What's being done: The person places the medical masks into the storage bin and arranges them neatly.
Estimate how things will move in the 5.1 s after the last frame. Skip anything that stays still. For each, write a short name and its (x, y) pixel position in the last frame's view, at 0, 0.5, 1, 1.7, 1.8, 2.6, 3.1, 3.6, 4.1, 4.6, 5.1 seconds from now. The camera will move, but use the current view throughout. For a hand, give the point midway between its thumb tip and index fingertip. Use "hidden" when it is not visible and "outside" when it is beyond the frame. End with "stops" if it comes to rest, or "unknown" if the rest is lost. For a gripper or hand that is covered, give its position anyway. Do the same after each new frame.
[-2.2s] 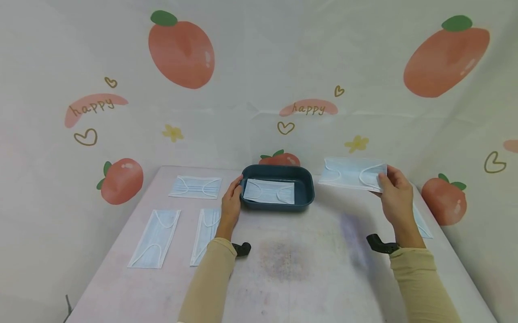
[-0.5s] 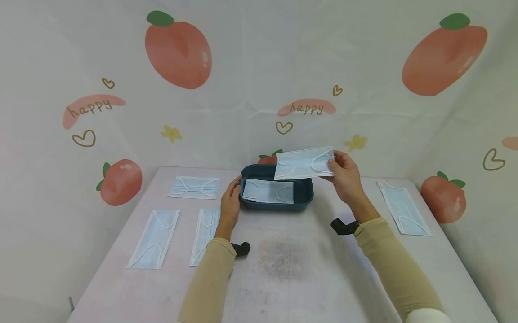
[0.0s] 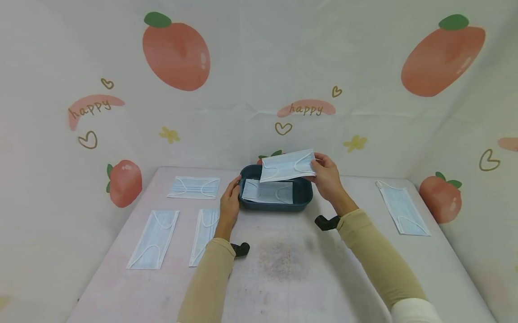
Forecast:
light blue medical mask: (288, 165) (275, 171) (269, 177) (266, 183) (266, 184) (268, 188) stops
right hand: (310, 157) (295, 162) (288, 167) (282, 174) (281, 175) (277, 173) (275, 182) unknown

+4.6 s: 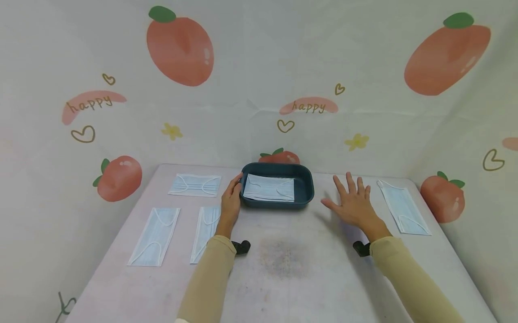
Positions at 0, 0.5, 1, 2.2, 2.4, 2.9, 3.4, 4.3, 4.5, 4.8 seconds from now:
right hand: (328, 189) (350, 193) (374, 200) (414, 216) (417, 221) (417, 222) (415, 223) (418, 218) (420, 217) (418, 214)

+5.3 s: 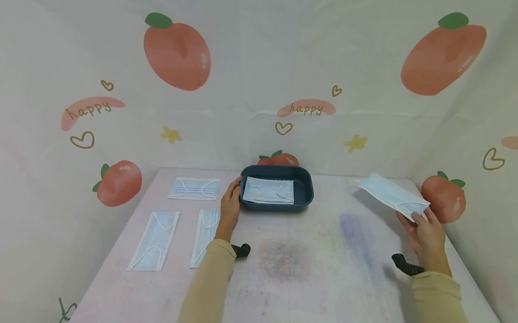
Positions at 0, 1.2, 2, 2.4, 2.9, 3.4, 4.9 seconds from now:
light blue medical mask: (393, 196) (364, 177) (331, 170) (319, 167) (303, 169) (289, 173) (267, 184)
right hand: (417, 203) (391, 180) (357, 168) (344, 166) (329, 166) (313, 168) (287, 177)

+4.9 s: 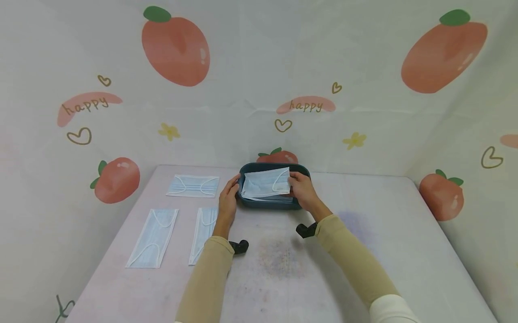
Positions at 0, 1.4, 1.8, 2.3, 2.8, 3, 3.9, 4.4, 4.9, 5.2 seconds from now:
left hand: (235, 180) (235, 181) (235, 181) (235, 181) (236, 180) (236, 180) (236, 178) (237, 176) (228, 179) (213, 181)
right hand: (286, 175) (274, 183) (284, 183) (297, 185) (302, 190) stops

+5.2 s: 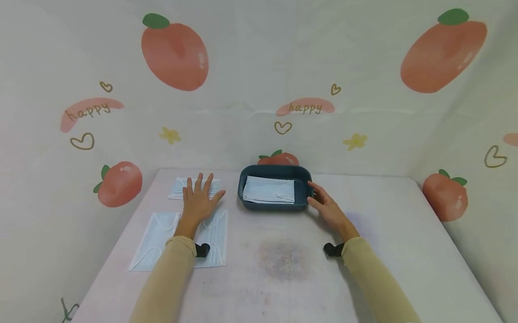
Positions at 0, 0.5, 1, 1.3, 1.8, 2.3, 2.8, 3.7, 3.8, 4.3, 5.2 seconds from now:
light blue medical mask: (194, 188) (194, 188) (194, 188) (194, 188) (199, 188) (201, 187) (198, 187) (209, 173) (211, 172) (229, 171) (263, 173)
left hand: (214, 184) (192, 182) (183, 184) (181, 185) (176, 183) (170, 183) (175, 187) (185, 174) (188, 173) (207, 170) (242, 169)

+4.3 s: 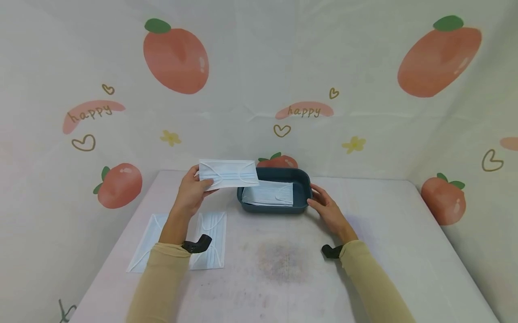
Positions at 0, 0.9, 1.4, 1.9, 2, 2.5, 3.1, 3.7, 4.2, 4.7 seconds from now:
light blue medical mask: (228, 173) (262, 175) (270, 182) (270, 186) (270, 186) (270, 188) stops
left hand: (206, 172) (241, 171) (250, 176) (250, 178) (249, 178) (244, 174) (252, 181) (233, 197) (220, 205) (213, 213)

